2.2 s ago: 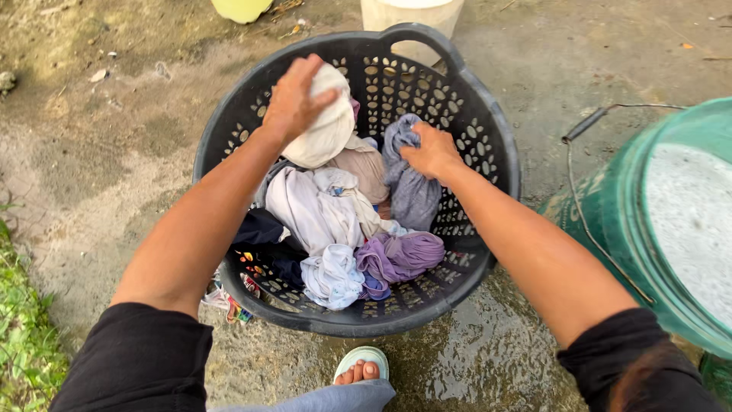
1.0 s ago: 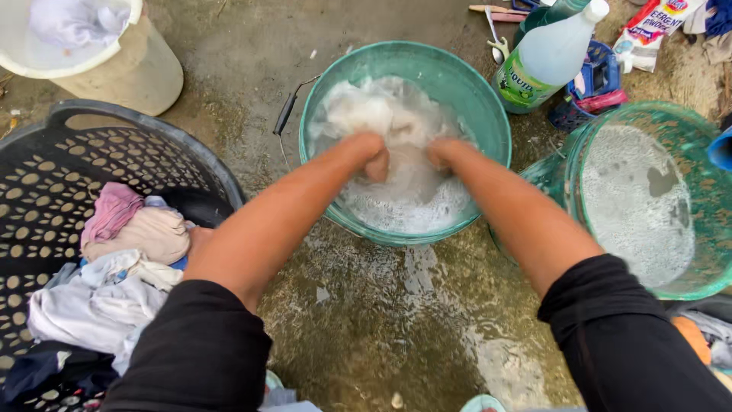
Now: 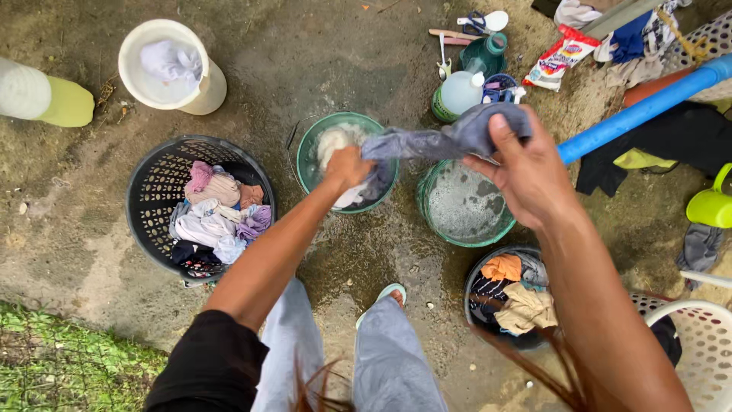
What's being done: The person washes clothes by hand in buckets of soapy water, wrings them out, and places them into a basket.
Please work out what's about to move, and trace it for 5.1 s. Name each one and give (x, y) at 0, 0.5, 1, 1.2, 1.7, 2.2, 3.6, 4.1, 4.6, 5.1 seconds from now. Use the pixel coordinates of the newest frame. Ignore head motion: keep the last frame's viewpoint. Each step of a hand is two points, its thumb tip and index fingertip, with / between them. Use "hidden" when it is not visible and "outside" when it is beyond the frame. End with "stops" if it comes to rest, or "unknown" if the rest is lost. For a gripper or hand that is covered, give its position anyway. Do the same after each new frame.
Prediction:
grey-blue garment: (429, 143) (406, 164) (400, 176) (398, 181) (393, 193) (387, 157) (357, 162) (478, 222) (464, 230) (486, 244)
left hand: (379, 160)/(361, 160) (383, 181)/(396, 153) (360, 186)/(358, 180) (357, 189)/(353, 184) (425, 212)/(419, 210) (347, 206)/(325, 126) (368, 135)/(380, 151) (439, 203)/(453, 181) (454, 241)/(456, 218) (518, 246)/(533, 237)
right hand: (492, 118)/(483, 114) (423, 179)/(428, 170) (377, 196)/(377, 187) (370, 194)/(371, 184) (383, 207)/(385, 189) (415, 154)/(401, 142) (309, 199)/(321, 182) (538, 230)/(536, 228) (454, 245)/(463, 244) (456, 244)/(462, 233)

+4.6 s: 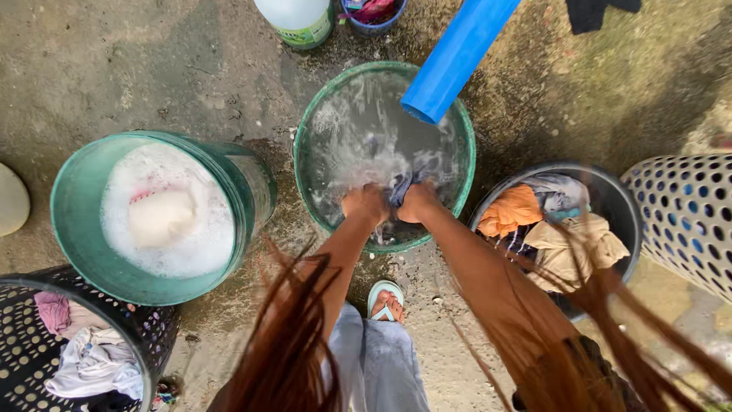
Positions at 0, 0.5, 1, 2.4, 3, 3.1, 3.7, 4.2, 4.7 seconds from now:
grey-blue garment: (400, 187) (388, 223) (308, 180) (308, 165) (443, 223) (501, 224) (560, 200) stops
cream garment with pink print: (161, 216) (161, 216) (161, 216) (161, 216) (161, 216) (161, 216) (161, 216) (212, 191) (179, 252)
left hand: (385, 216)/(374, 182) (380, 276)/(405, 238) (74, 366)/(27, 260) (380, 140)/(395, 135) (436, 229)/(443, 226) (491, 253)/(492, 219) (300, 245)/(308, 238) (204, 234)/(212, 208) (186, 222)/(197, 216)
right hand: (397, 213)/(412, 202) (377, 231)/(376, 212) (362, 204)/(371, 171) outside/(180, 406) (625, 271)/(605, 219) (702, 249)/(664, 220) (407, 215)/(398, 209) (213, 179)/(220, 177) (162, 257)/(171, 261)

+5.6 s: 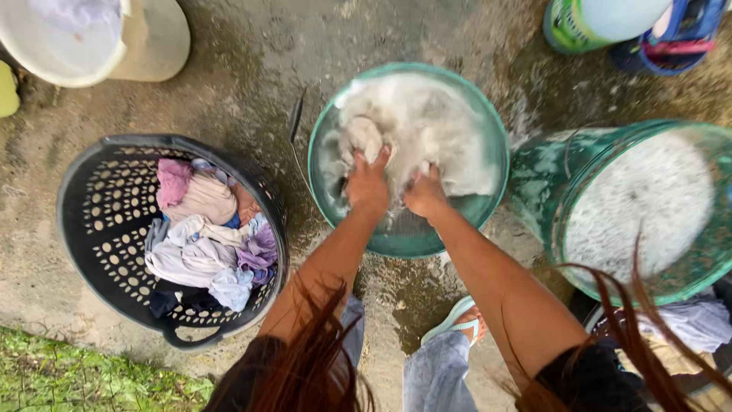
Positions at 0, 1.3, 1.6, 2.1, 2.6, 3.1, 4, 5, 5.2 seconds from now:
cream garment with pink print: (395, 154) (415, 390) outside (364, 411) outside (659, 242) (582, 242) outside (719, 317)
left hand: (381, 167)/(380, 149) (323, 274)/(309, 187) outside/(425, 269) (389, 207)/(447, 210) (612, 320)/(649, 247) (597, 227)/(611, 212) (531, 283)/(529, 261) (705, 326)/(684, 317) (631, 249)/(637, 251)
right hand: (416, 193)/(415, 178) outside/(517, 343) (681, 240)/(473, 197) outside outside outside/(723, 285) (540, 263)/(538, 261) outside outside/(728, 337)

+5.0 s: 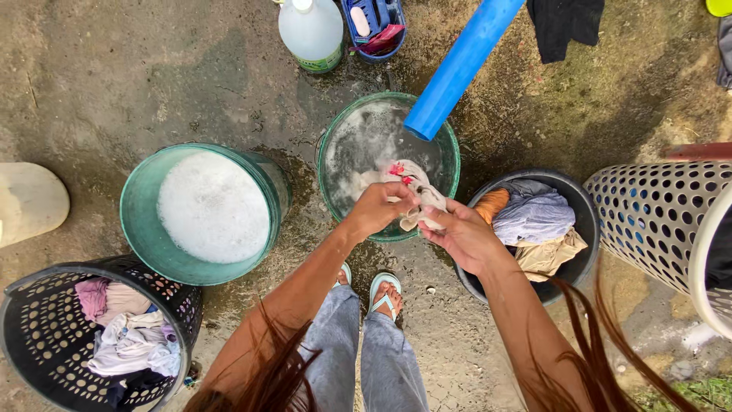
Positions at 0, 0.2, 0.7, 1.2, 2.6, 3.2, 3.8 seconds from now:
cream garment with pink print: (414, 192) (401, 194) (384, 181) (385, 177) (470, 143) (388, 157) (521, 138)
left hand: (416, 201)/(414, 201) (363, 177)/(373, 175) (384, 194)/(397, 196) (358, 182)/(353, 164) (546, 269)/(558, 206) (367, 222)/(314, 142) (665, 275)/(681, 62)
right hand: (431, 207)/(423, 202) (438, 203)/(434, 200) (396, 202)/(389, 198) (421, 205)/(420, 159) (498, 267)/(561, 127) (457, 146)/(433, 140) (620, 144)/(535, 131)

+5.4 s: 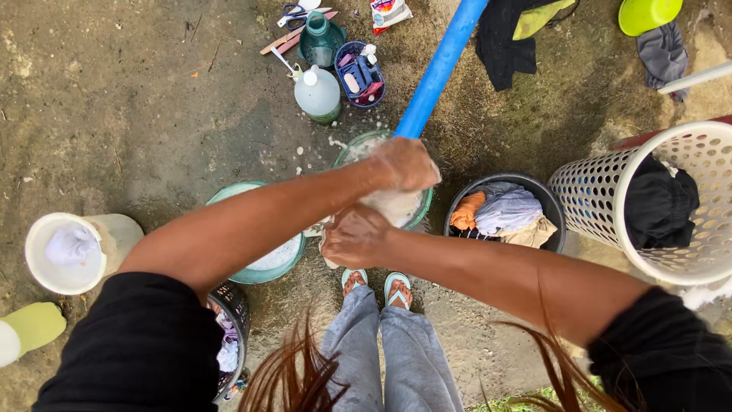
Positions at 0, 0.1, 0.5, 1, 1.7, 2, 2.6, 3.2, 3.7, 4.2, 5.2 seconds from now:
cream garment with pink print: (391, 204) (392, 219) (450, 210) (462, 244) stops
bunch of purple and pale blue clothes: hidden hidden hidden hidden (237, 332) (237, 332) (259, 316) (223, 250) (232, 240) stops
white garment: (184, 360) (184, 360) (184, 360) (184, 360) (184, 360) (184, 360) (184, 360) (184, 360) (205, 352) (193, 343) (230, 202)
left hand: (431, 163)/(419, 159) (437, 177)/(423, 170) (425, 171)/(430, 191) (435, 214)/(440, 223) (258, 304)/(266, 298) (250, 340)/(253, 336) (264, 333)/(259, 335) (250, 292)/(239, 281) (249, 336)/(246, 331) (234, 341)/(220, 335) (279, 236)/(270, 228)
right hand: (334, 215)/(347, 215) (330, 240)/(337, 239) (507, 191)/(493, 193) (530, 224)/(536, 219) (237, 262)/(232, 269) (225, 309)/(227, 309) (255, 316)/(252, 312) (214, 266)/(203, 250) (260, 305)/(245, 296) (231, 304)/(231, 307) (285, 211)/(282, 205)

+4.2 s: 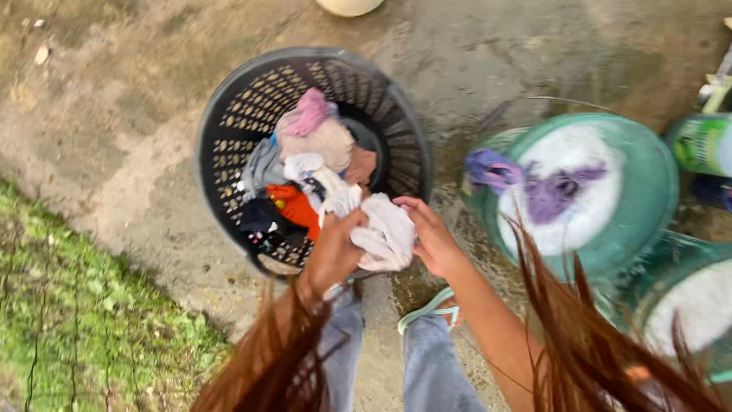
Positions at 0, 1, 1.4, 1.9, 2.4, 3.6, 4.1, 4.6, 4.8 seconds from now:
bunch of purple and pale blue clothes: (532, 183) (532, 183) (532, 183) (532, 183) (563, 229) outside (668, 316) outside outside
white garment: (380, 231) (562, 140) (538, 179) hidden (623, 231) outside outside outside outside
left hand: (368, 251)/(365, 228) (506, 213)/(506, 191) (503, 213)/(498, 202) outside (615, 252)/(647, 228) outside (719, 128)/outside outside outside
right hand: (406, 212)/(398, 211) (537, 199)/(547, 194) (531, 211)/(533, 210) outside (578, 235)/(596, 228) outside outside outside outside

